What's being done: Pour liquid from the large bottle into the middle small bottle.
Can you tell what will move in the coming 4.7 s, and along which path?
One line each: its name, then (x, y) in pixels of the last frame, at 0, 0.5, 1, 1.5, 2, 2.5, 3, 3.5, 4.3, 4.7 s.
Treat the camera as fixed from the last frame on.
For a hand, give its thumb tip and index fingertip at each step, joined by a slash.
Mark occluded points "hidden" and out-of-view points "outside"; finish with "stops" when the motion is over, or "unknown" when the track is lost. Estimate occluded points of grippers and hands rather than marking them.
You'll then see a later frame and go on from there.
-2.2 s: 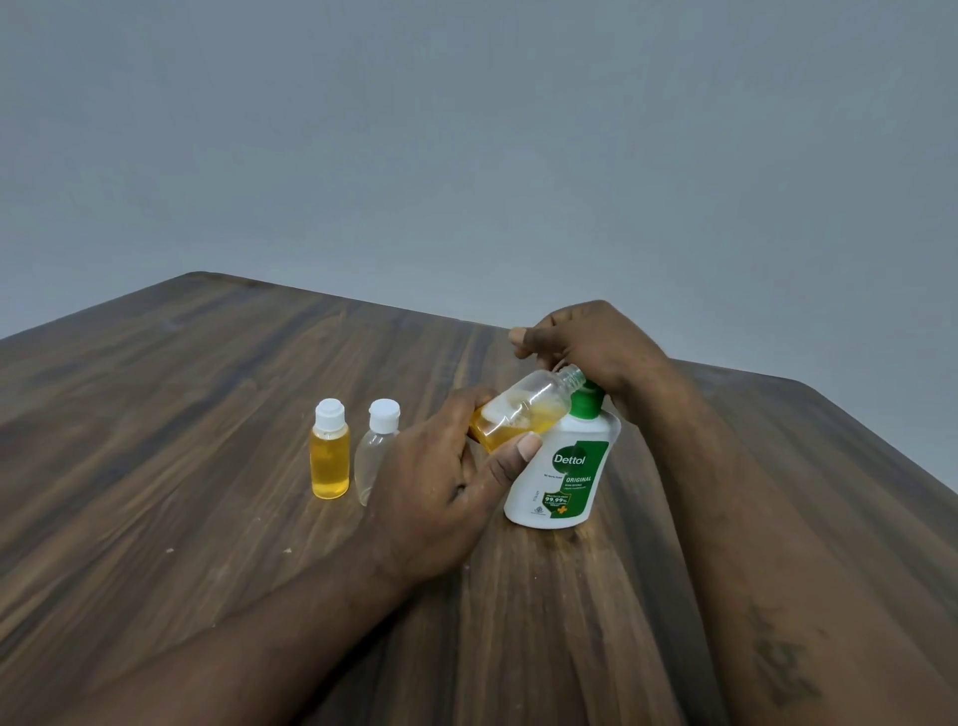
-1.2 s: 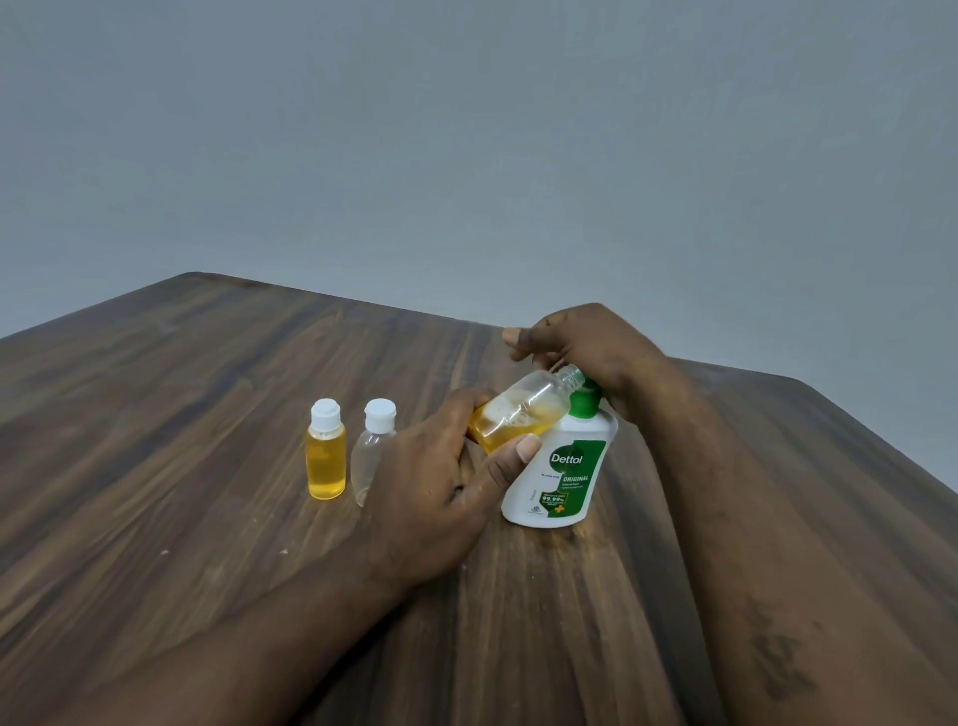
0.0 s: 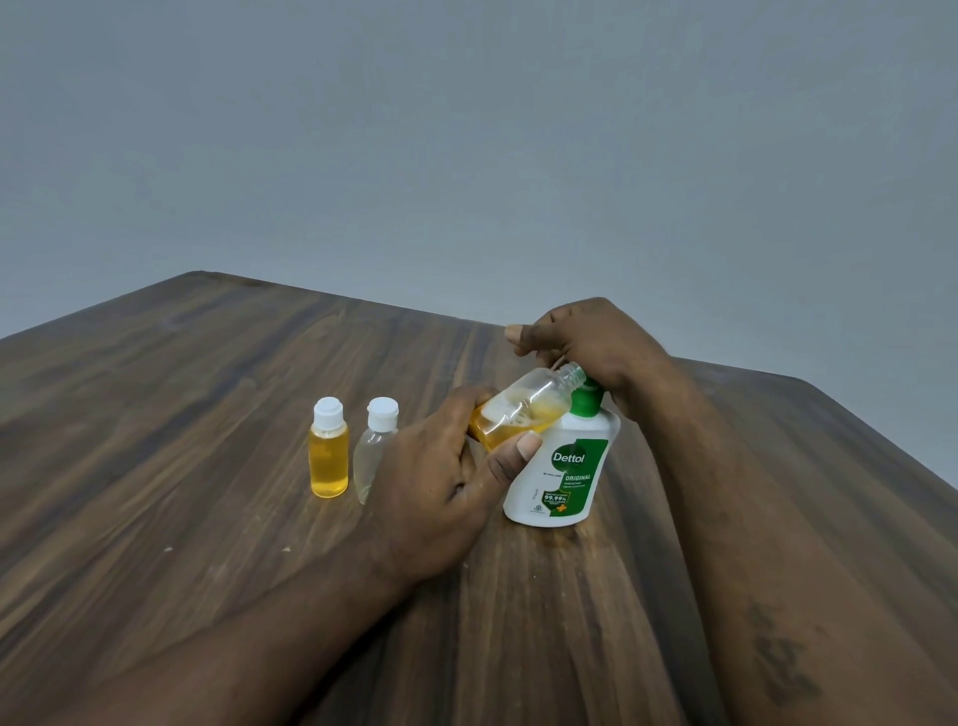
right hand: (505, 331)/(520, 354) (504, 334)/(518, 358) (503, 336)/(514, 361) (502, 335)/(515, 364) (503, 322)/(518, 355) (566, 234)/(546, 302) (533, 286)/(532, 338) (519, 317)/(523, 357) (509, 331)/(527, 358) (548, 237)/(559, 291)

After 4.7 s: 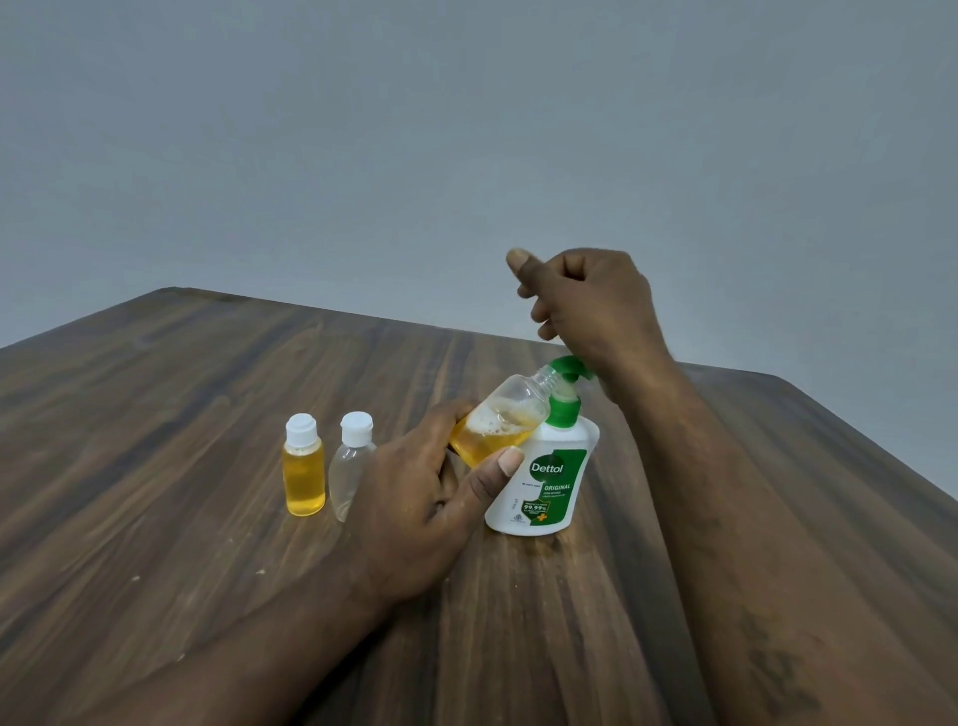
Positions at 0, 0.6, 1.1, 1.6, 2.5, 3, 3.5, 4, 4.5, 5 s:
small clear uncapped bottle: (500, 418) (500, 422) (502, 420) (503, 420) (503, 426) (492, 405) (487, 399) stops
left hand: (513, 441)/(494, 409) (510, 444)/(492, 410) (510, 444)/(493, 405) (513, 442)/(493, 401) (518, 452)/(493, 413) (470, 399)/(502, 429) (442, 381)/(493, 430) (435, 373)/(479, 433) (442, 375)/(480, 424) (440, 377)/(483, 426)
right hand: (516, 247)/(530, 300) (492, 336)/(504, 354) (498, 319)/(515, 337) (502, 283)/(525, 316) (494, 283)/(506, 328) (518, 263)/(495, 354) (526, 247)/(502, 341) (498, 275)/(498, 361) (498, 284)/(504, 359) (501, 271)/(508, 338)

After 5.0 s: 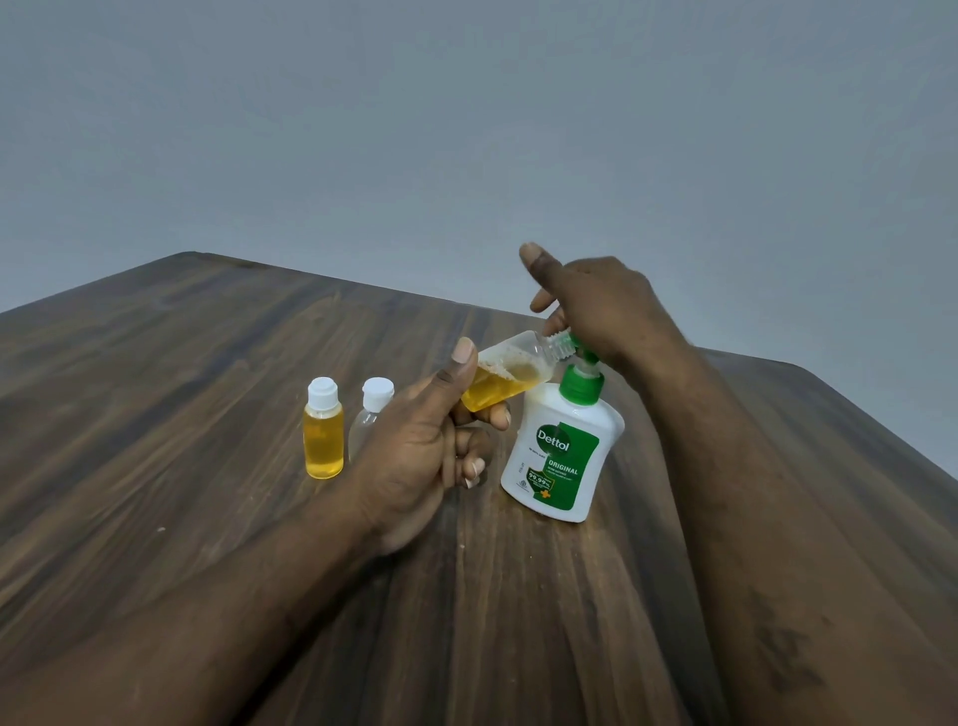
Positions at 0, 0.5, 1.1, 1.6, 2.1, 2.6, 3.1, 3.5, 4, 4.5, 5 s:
white Dettol pump bottle: (561, 449) (559, 449) (557, 447) (556, 447) (557, 447) (555, 448) (554, 449) (551, 450) (550, 451) (551, 451) (538, 452)
right hand: (531, 238)/(533, 310) (536, 219)/(540, 300) (540, 213)/(550, 295) (506, 269)/(524, 339) (518, 256)/(524, 345) (516, 252)/(523, 330) (523, 217)/(537, 295) (499, 269)/(521, 336) (517, 235)/(520, 321) (531, 212)/(525, 293) (515, 232)/(516, 301)

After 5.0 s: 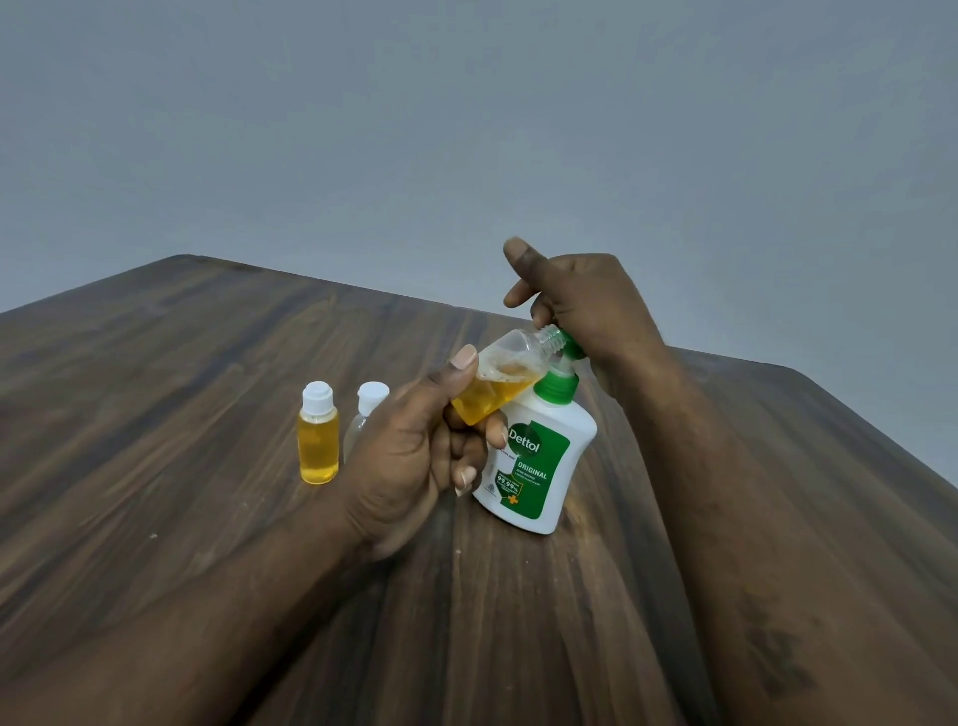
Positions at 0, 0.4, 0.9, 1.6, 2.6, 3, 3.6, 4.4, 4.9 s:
small clear uncapped bottle: (501, 376) (472, 376) (485, 392) (477, 380) (477, 409) (473, 405) (473, 409) (476, 417) (478, 418)
left hand: (469, 352)/(507, 404) (443, 350)/(482, 393) (470, 357)/(503, 416) (452, 349)/(494, 385) (466, 374)/(503, 407) (466, 371)/(503, 402) (478, 383)/(506, 400) (472, 390)/(505, 407) (467, 390)/(507, 405)
right hand: (511, 236)/(512, 304) (480, 278)/(496, 326) (494, 253)/(514, 307) (503, 217)/(500, 322) (473, 300)/(484, 360) (478, 268)/(487, 325) (474, 294)/(485, 340) (469, 314)/(479, 359) (467, 323)/(476, 358)

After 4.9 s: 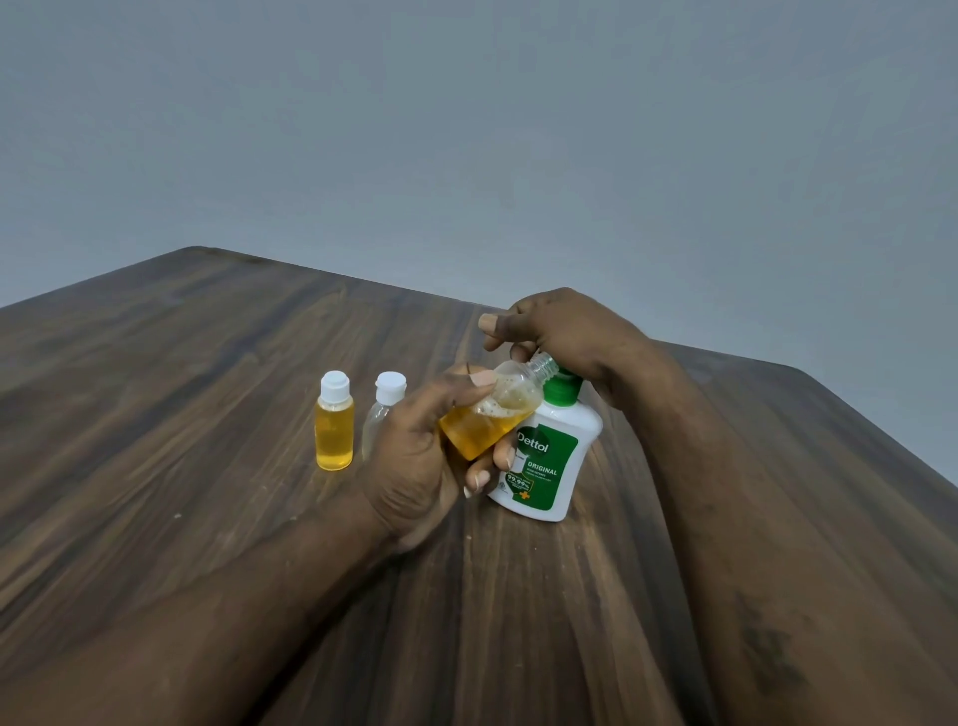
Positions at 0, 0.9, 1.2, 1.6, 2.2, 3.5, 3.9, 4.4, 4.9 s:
right hand: (481, 317)/(489, 351) (490, 284)/(501, 321) (485, 312)/(492, 351) (494, 310)/(496, 343) (495, 313)/(499, 346) (485, 315)/(492, 353) (492, 294)/(499, 329) (497, 279)/(510, 306) (491, 283)/(513, 306)

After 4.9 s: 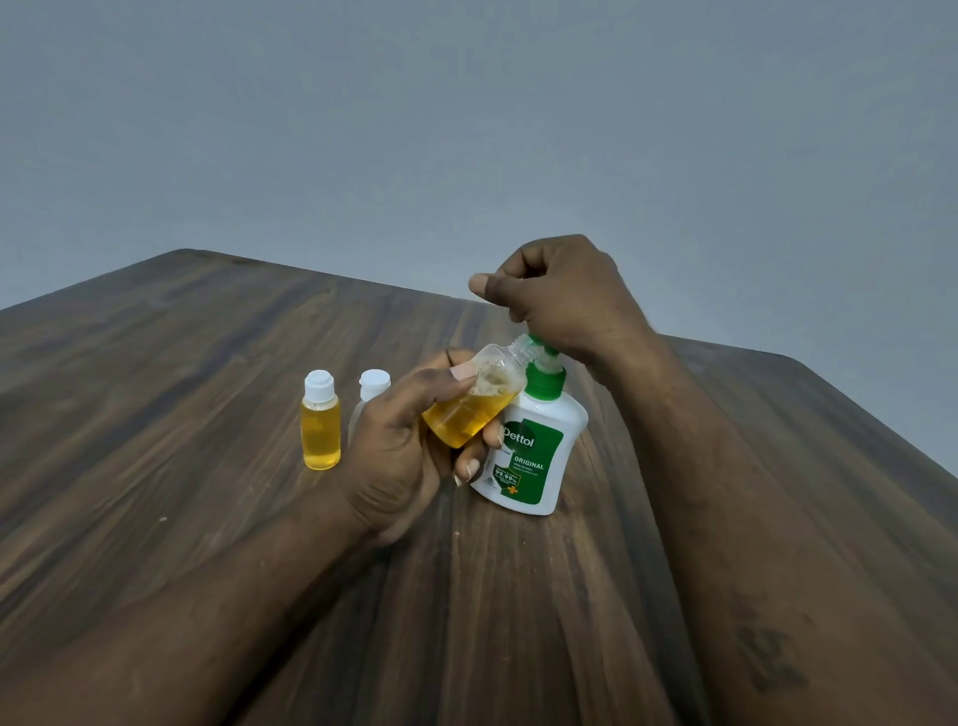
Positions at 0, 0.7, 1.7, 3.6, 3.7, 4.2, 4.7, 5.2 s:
left hand: (465, 374)/(508, 386) (463, 369)/(505, 371) (470, 382)/(508, 367) (500, 394)/(506, 368) (509, 397)/(493, 360) (519, 414)/(486, 355) (508, 390)/(471, 345) (500, 399)/(470, 345)
right hand: (472, 278)/(496, 300) (480, 282)/(492, 300) (489, 318)/(486, 335) (485, 291)/(492, 310) (485, 279)/(500, 301) (471, 313)/(485, 335) (471, 257)/(490, 316) (482, 276)/(498, 332)

